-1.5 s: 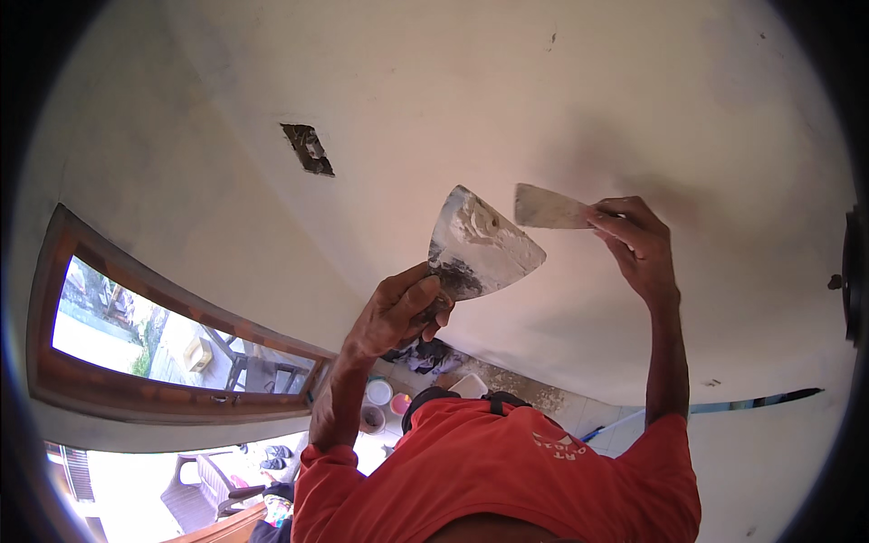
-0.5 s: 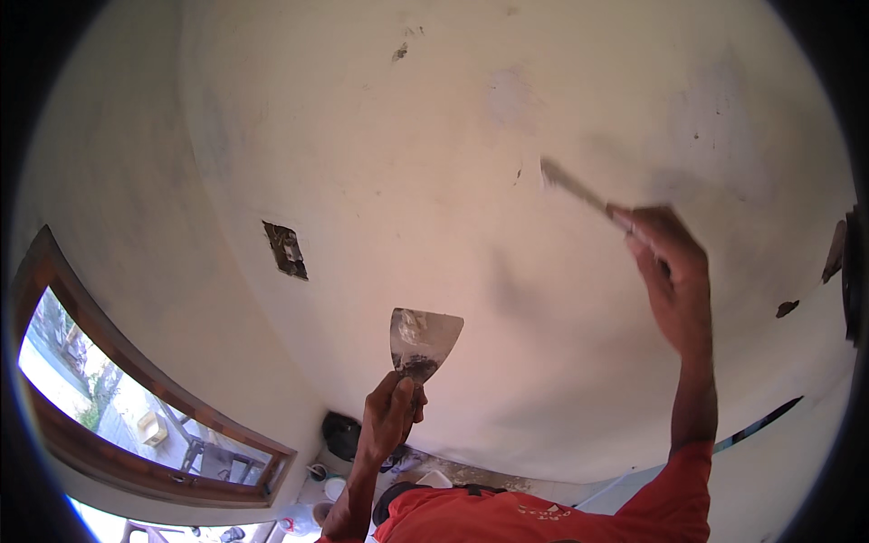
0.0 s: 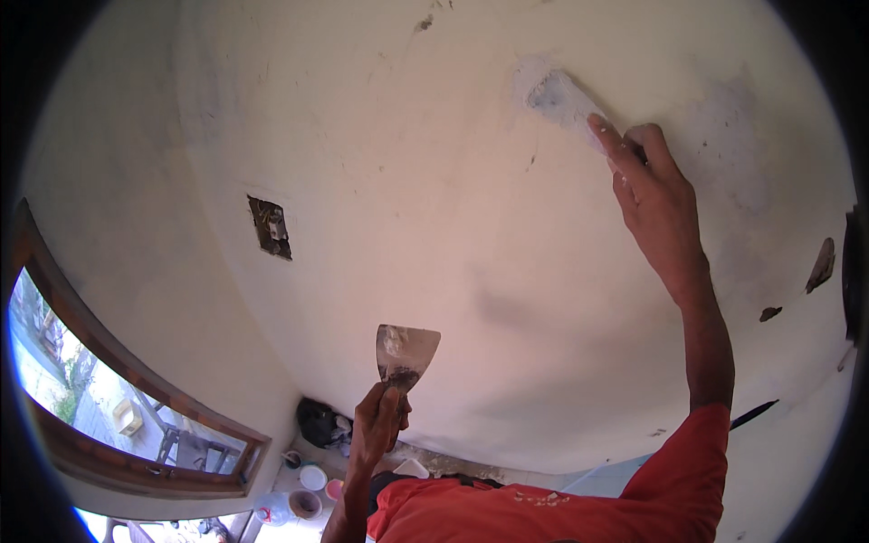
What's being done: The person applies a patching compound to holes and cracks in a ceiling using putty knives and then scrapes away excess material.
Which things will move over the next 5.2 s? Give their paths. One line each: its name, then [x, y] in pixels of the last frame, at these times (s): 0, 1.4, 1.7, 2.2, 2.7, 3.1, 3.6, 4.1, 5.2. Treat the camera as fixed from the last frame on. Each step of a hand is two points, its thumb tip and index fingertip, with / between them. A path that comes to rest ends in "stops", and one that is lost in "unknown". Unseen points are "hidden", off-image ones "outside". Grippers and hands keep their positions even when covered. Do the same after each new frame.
narrow putty knife: [584, 118] [550, 110] [570, 194] [572, 201] [733, 25] outside [738, 7] outside [730, 14]
left hand: [390, 390]/[403, 407] [395, 388]/[407, 406] [389, 388]/[401, 403] [394, 389]/[405, 404] [397, 391]/[409, 385] [400, 387]/[412, 392] [396, 384]/[408, 375] [396, 386]/[407, 377] [393, 379]/[404, 368]
right hand: [622, 167]/[595, 124] [553, 160]/[549, 112] [580, 231]/[573, 184] [588, 246]/[585, 204] [756, 80]/[747, 30] [731, 33]/outside [762, 43]/[742, 9] [755, 38]/[737, 5] [752, 37]/[735, 7]

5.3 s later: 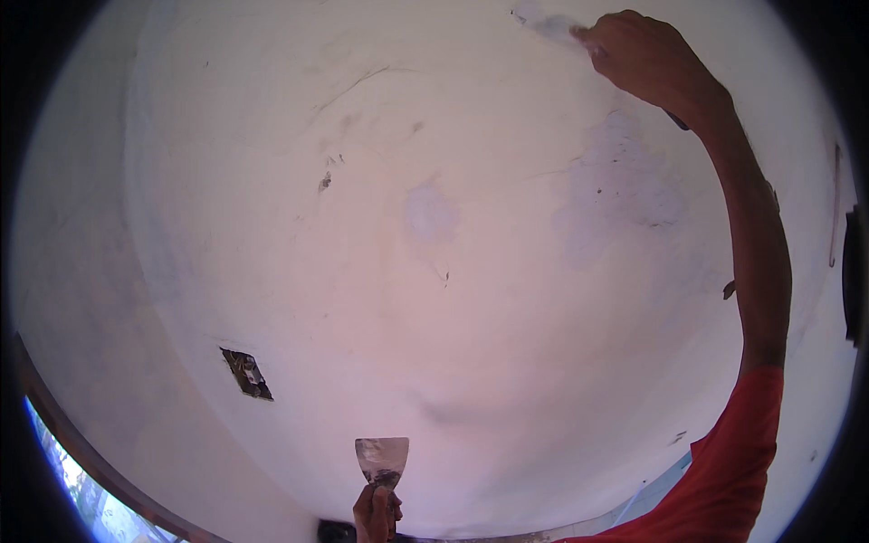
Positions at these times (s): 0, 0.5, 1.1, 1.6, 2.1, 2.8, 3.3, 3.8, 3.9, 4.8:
wide putty knife: [382, 471] [382, 474] [418, 435] [374, 451] [419, 455] [420, 455] [420, 455] [412, 460] [418, 457] [430, 480]
narrow putty knife: [568, 34] [571, 53] [485, 412] [549, 314] [547, 33] [527, 36] [552, 32] [549, 84] [599, 162] [495, 449]
left hand: [381, 489]/[391, 478] [380, 490]/[393, 490] [413, 461]/[429, 467] [379, 476]/[397, 485] [415, 477]/[428, 488] [414, 476]/[429, 486] [411, 477]/[426, 488] [407, 480]/[422, 493] [408, 478]/[423, 491] [403, 495]/[418, 511]
right hand: [600, 48]/[576, 30] [605, 67]/[587, 46] [527, 428]/[495, 410] [595, 337]/[568, 305] [588, 61]/[564, 32] [549, 65]/[548, 57] [576, 53]/[565, 39] [579, 93]/[581, 87] [635, 195]/[610, 166] [521, 453]/[503, 439]

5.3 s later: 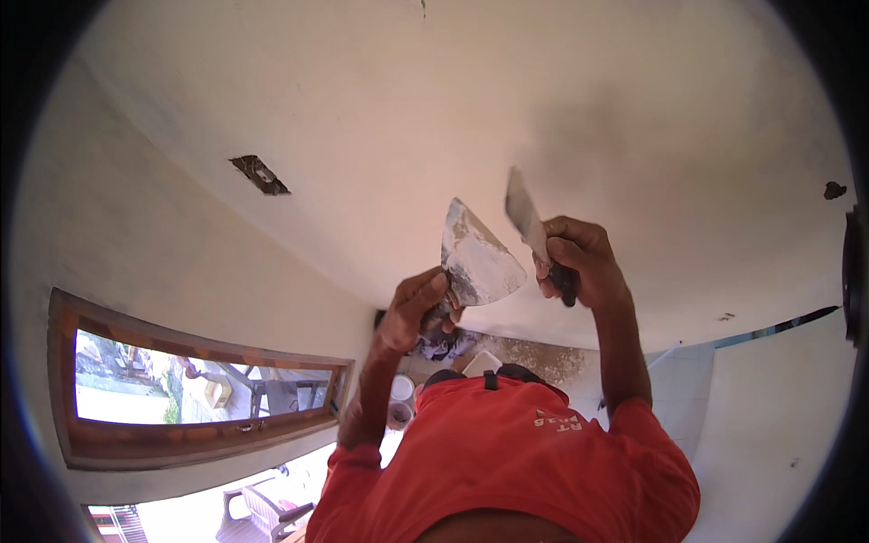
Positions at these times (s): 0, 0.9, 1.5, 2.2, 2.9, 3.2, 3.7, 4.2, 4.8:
wide putty knife: [468, 271] [491, 274] [526, 249] [733, 214] [820, 145] hidden hidden hidden hidden
narrow putty knife: [532, 231] [471, 228] [484, 197] [422, 249] [476, 260] [477, 253] [502, 257] [524, 244] [521, 244]
left hand: [438, 274]/[457, 298] [470, 286]/[491, 296] [506, 251]/[516, 247] [421, 276]/[433, 264] [463, 294]/[464, 282] [469, 283]/[455, 261] [481, 275]/[480, 264] [496, 261]/[498, 241] [489, 257]/[499, 247]
right hand: [550, 240]/[535, 238] [498, 262]/[505, 254] [509, 272]/[526, 239] [728, 254]/[709, 230] [818, 188]/[826, 158] unknown

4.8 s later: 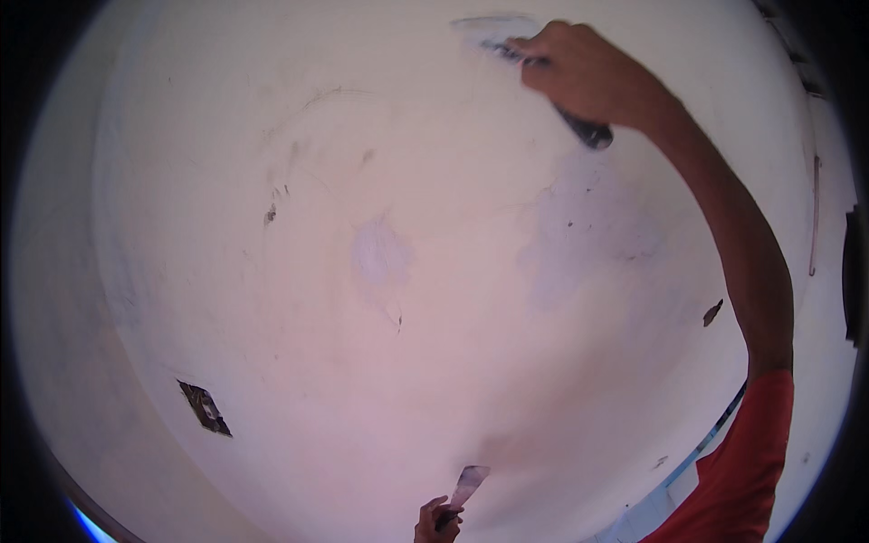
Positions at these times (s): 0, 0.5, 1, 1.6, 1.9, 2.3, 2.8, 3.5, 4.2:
wide putty knife: [509, 46] [552, 35] [524, 33] [547, 78] [620, 96] [642, 63] [612, 194] [533, 23] [510, 152]
narrow putty knife: [464, 490] [459, 491] [459, 492] [450, 497] [441, 497] [447, 500] [428, 442] [459, 473] [459, 475]
left hand: [439, 507]/[444, 497] [442, 517]/[431, 496] [449, 521]/[436, 498] [439, 526]/[429, 505] [434, 528]/[424, 505] [442, 526]/[433, 508] [466, 472]/[449, 464] [476, 496]/[470, 493] [473, 498]/[468, 495]
right hand: [533, 71]/[520, 50] [568, 67]/[566, 53] [573, 67]/[576, 71] [601, 111]/[563, 80] [649, 134]/[633, 93] [679, 100]/[658, 100] [649, 248]/[624, 218] [552, 48]/[561, 51] [567, 184]/[541, 143]

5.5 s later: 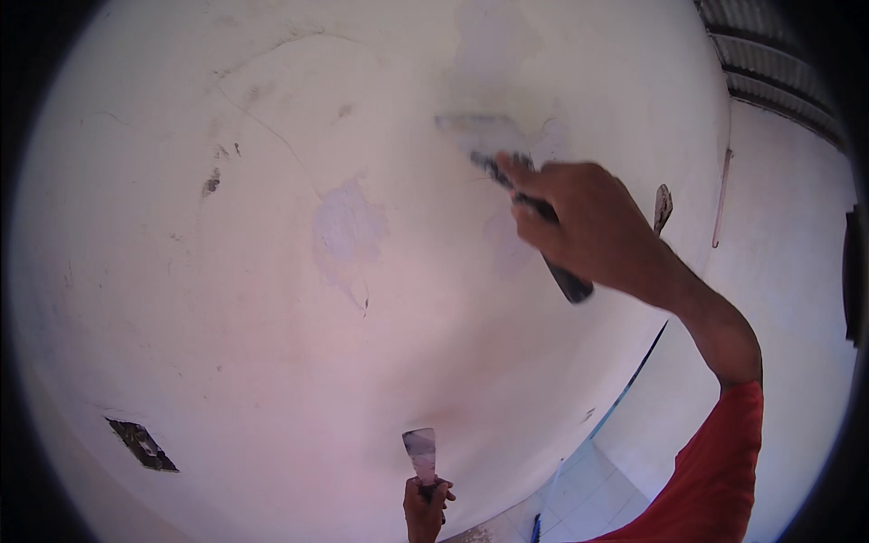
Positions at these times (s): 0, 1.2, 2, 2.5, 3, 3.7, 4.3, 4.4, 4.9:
wide putty knife: [500, 160] [529, 35] [502, 52] [530, 28] [566, 12] [536, 361] [519, 433] [520, 435] [530, 443]
narrow putty knife: [424, 463] [412, 467] [426, 466] [417, 467] [414, 466] [442, 453] [480, 467] [483, 469] [490, 458]
left hand: [444, 484]/[438, 481] [433, 486]/[428, 484] [447, 486]/[440, 483] [436, 488]/[433, 486] [434, 487]/[432, 484] [431, 471]/[443, 480] [462, 483]/[464, 492] [465, 483]/[466, 493] [476, 474]/[477, 489]
right hand: [531, 197]/[525, 170] [568, 80]/[545, 45] [522, 86]/[519, 65] [542, 54]/[535, 33] [578, 37]/[570, 17] [561, 384]/[539, 365] [539, 445]/[533, 424] [542, 445]/[535, 427] [543, 450]/[533, 439]

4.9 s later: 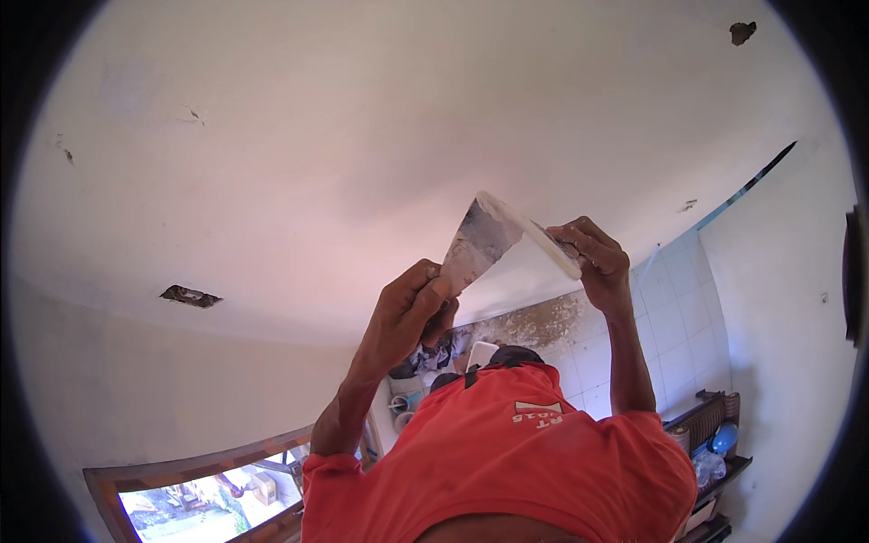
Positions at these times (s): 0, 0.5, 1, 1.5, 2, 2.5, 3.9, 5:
wide putty knife: [546, 240] [546, 213] [536, 219] [552, 216] [521, 240] [663, 135] hidden [626, 89]
narrow putty knife: [468, 257] [468, 267] [465, 271] [436, 222] [454, 220] [407, 255] [418, 287] [420, 298]
left hand: [437, 281]/[440, 301] [449, 279]/[448, 298] [444, 285]/[443, 304] [423, 245]/[430, 260] [416, 250]/[430, 212] [390, 288]/[393, 260] [408, 313]/[409, 293] [411, 323]/[412, 311]
right hand: [563, 258]/[553, 234] [572, 244]/[565, 215] [561, 249]/[552, 221] [578, 249]/[559, 248] [570, 258]/[555, 279] [671, 178]/[652, 145] unknown

